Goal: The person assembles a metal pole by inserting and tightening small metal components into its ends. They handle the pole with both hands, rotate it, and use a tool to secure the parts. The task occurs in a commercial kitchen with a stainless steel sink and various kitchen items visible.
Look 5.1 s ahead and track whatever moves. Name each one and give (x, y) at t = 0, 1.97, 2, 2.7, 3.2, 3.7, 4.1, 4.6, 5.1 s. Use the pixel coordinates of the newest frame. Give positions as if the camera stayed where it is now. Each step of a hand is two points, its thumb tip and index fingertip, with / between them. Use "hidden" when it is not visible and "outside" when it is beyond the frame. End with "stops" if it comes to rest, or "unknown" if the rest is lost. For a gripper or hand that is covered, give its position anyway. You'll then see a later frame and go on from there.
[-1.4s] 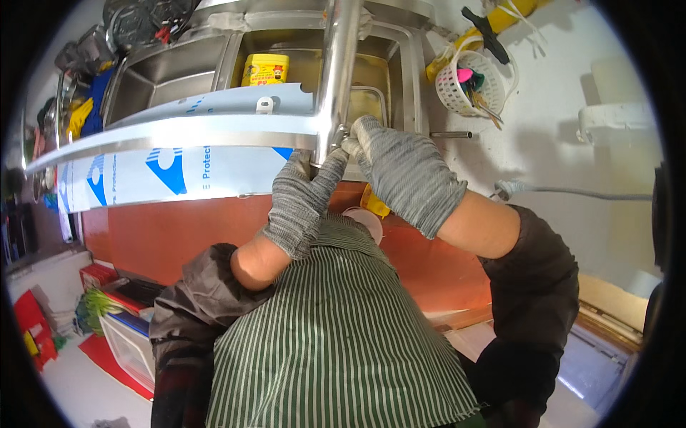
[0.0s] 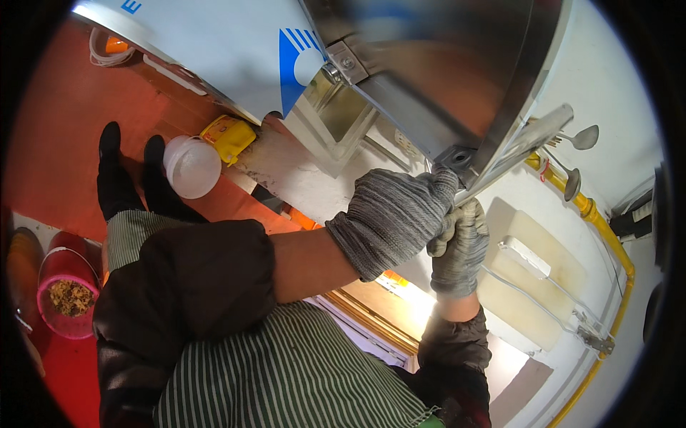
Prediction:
shiny steel pole: (520, 148) (524, 122) (525, 122) (493, 143) (483, 124) (480, 126) (465, 130) (470, 123) (468, 124)
steel shelf with protective film: (364, 59) (347, 58) (345, 58) outside (523, 33) (548, 115) (536, 97) (538, 85) (540, 74)
small metal hex key: hidden hidden hidden (461, 185) (451, 174) hidden hidden hidden hidden
left hand: (450, 219)/(434, 179) (453, 203)/(422, 175) (454, 199)/(419, 176) (454, 201)/(428, 188) (445, 165)/(414, 183) (446, 170)/(408, 176) (443, 166)/(389, 182) (450, 149)/(400, 175) (455, 153)/(401, 164)
right hand: (473, 203)/(450, 204) (476, 188)/(452, 185) (476, 188)/(452, 185) (474, 197)/(458, 166) (462, 176)/(456, 163) (458, 192)/(457, 179) (447, 203)/(447, 186) (451, 202)/(458, 183) (440, 200)/(451, 178)

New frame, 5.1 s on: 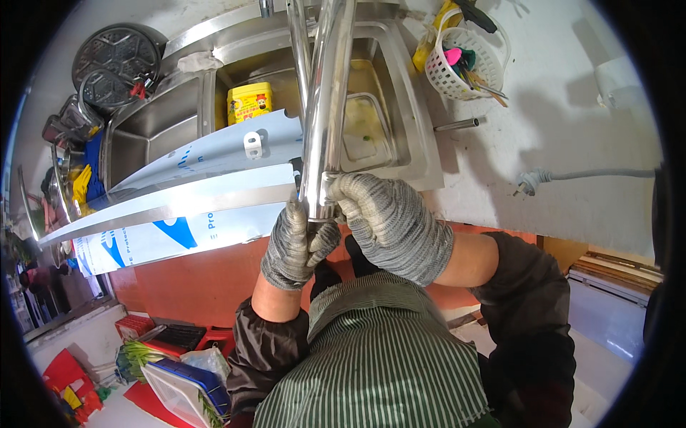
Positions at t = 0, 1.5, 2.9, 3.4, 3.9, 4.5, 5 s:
shiny steel pole: (327, 107) (297, 91) (294, 82) (293, 83) (301, 81) (309, 79) (302, 78)
steel shelf with protective film: (180, 201) (183, 220) (286, 163) (283, 166) (289, 166) (275, 177) (267, 181)
small metal screw fastener: hidden hidden (301, 209) (302, 201) (304, 192) hidden hidden
left hand: (279, 193)/(334, 198) (349, 213)/(348, 185) (282, 203)/(297, 186) (276, 221)/(301, 197) (291, 193)/(307, 181) (301, 169)/(321, 152) (296, 181)/(318, 171)
right hand: (339, 210)/(330, 185) (316, 169)/(345, 185) (341, 149)/(378, 162) (337, 150)/(373, 164) (342, 143)/(379, 158) (347, 135)/(382, 150) (346, 138)/(378, 150)

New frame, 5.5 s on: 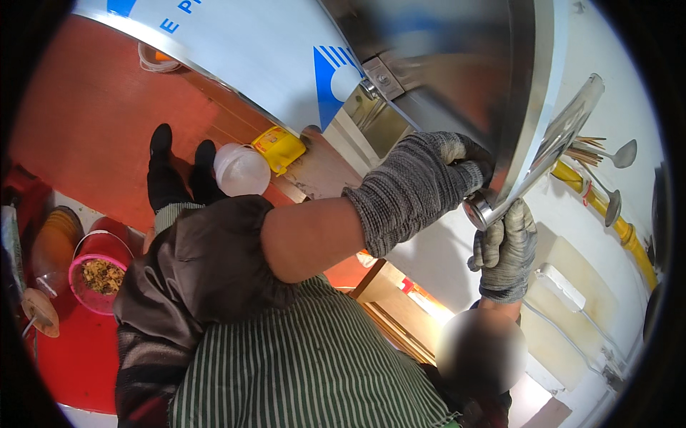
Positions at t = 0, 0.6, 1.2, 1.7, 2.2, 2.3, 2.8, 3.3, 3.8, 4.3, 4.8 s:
shiny steel pole: (549, 148) (535, 157) (560, 129) (554, 129) (531, 121) (532, 119) (533, 120) (531, 126) (527, 119) (537, 127) (552, 110)
steel shelf with protective film: (364, 64) outside hidden hidden hidden hidden hidden outside hidden hidden hidden
small metal hex key: hidden hidden hidden (475, 188) (479, 189) (479, 189) (472, 180) (464, 172) (481, 182) hidden hidden
left hand: (480, 175)/(479, 176) (469, 176)/(468, 171) (477, 196)/(457, 153) (467, 185)/(450, 140) (467, 168)/(450, 137) (471, 172)/(444, 139) (465, 173)/(448, 140) (469, 169)/(456, 145) (461, 167)/(444, 138) (467, 185)/(442, 152) (458, 164)/(438, 128)
right hand: (523, 197)/(489, 194) (506, 204)/(512, 176) (499, 182)/(485, 163) (478, 188)/(489, 154) (476, 193)/(496, 170) (475, 196)/(491, 173) (480, 188)/(471, 181) (467, 176)/(451, 166) (482, 200)/(487, 184) (451, 210)/(449, 198) (491, 164)/(471, 160)

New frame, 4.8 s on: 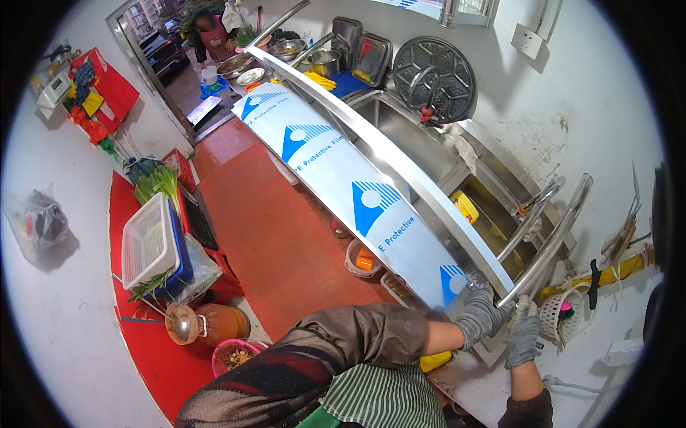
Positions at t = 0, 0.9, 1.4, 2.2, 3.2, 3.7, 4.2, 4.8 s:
shiny steel pole: (555, 241) (553, 240) (553, 243) (543, 253) (549, 240) (553, 235) (540, 253) (546, 253)
steel shelf with protective film: (359, 160) (359, 162) (366, 168) (433, 219) (440, 229) (444, 236) (421, 211) (413, 210)
left hand: (509, 306)/(497, 292) (513, 305)/(498, 286) (512, 300)/(496, 287) (512, 298)/(496, 289) (508, 291)/(498, 284) (509, 287)/(497, 283) (505, 301)/(491, 287) (508, 302)/(500, 290)
right hand: (524, 296)/(519, 302) (536, 293)/(519, 302) (527, 310)/(521, 305) (519, 316)/(521, 299) (520, 284)/(497, 295) (513, 300)/(515, 296) (521, 302)/(510, 312) (522, 297)/(510, 315)

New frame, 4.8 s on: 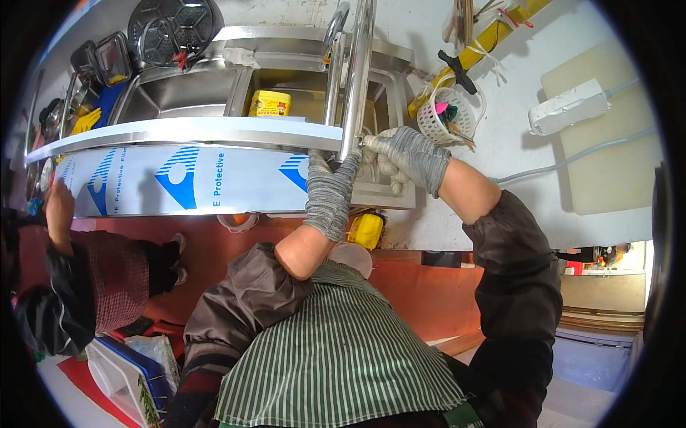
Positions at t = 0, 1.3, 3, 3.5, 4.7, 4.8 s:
shiny steel pole: (358, 75) (364, 50) (357, 76) (356, 77) (352, 84) (351, 82)
steel shelf with protective film: (182, 160) (185, 148) (207, 150) (200, 154) (192, 152) (193, 150)
left hand: (354, 151)/(340, 145) (366, 151)/(368, 144) (352, 154)/(340, 149) (362, 150)/(332, 143) (363, 143)/(309, 144) (363, 144)/(310, 143)
right hand: (364, 136)/(367, 161) (385, 161)/(386, 146) (375, 139)/(375, 154) (373, 145)/(372, 147) (373, 150)/(379, 151) (363, 139)/(368, 154)

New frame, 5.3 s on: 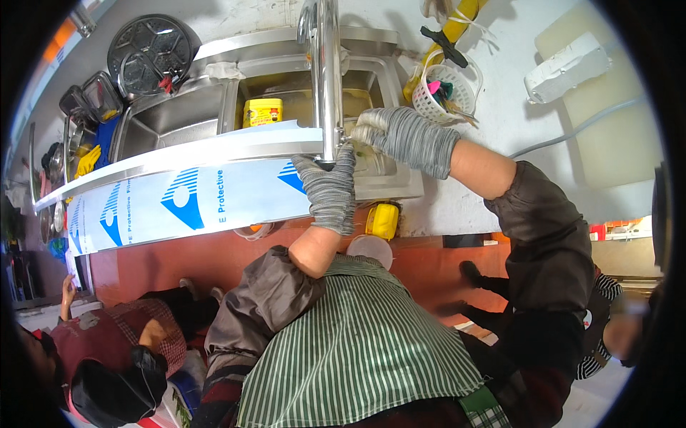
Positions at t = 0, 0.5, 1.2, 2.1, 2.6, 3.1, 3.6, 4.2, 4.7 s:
shiny steel pole: (329, 80) (329, 76) (326, 85) (331, 63) (329, 41) (328, 37) (331, 43) stops
steel shelf with protective film: (182, 180) (185, 178) (195, 176) (169, 187) (149, 196) (147, 195) (148, 192) (148, 181) (158, 170)
small metal hex key: (348, 138) (351, 129) (347, 137) (350, 142) (357, 144) (364, 145) (370, 146) stops
left hand: (351, 146)/(303, 146) (350, 147)/(302, 144) (345, 146)/(310, 144) (347, 158)/(320, 154) (352, 147)/(350, 136) (354, 142)/(352, 134) (357, 154)/(354, 144) stops
right hand: (355, 135)/(360, 134) (372, 138)/(372, 129) (370, 142)/(366, 136) (351, 144)/(355, 154) (359, 140)/(363, 152) (378, 152)/(384, 141) (369, 134)/(374, 158) (372, 151)/(378, 145) (367, 153)/(375, 160)

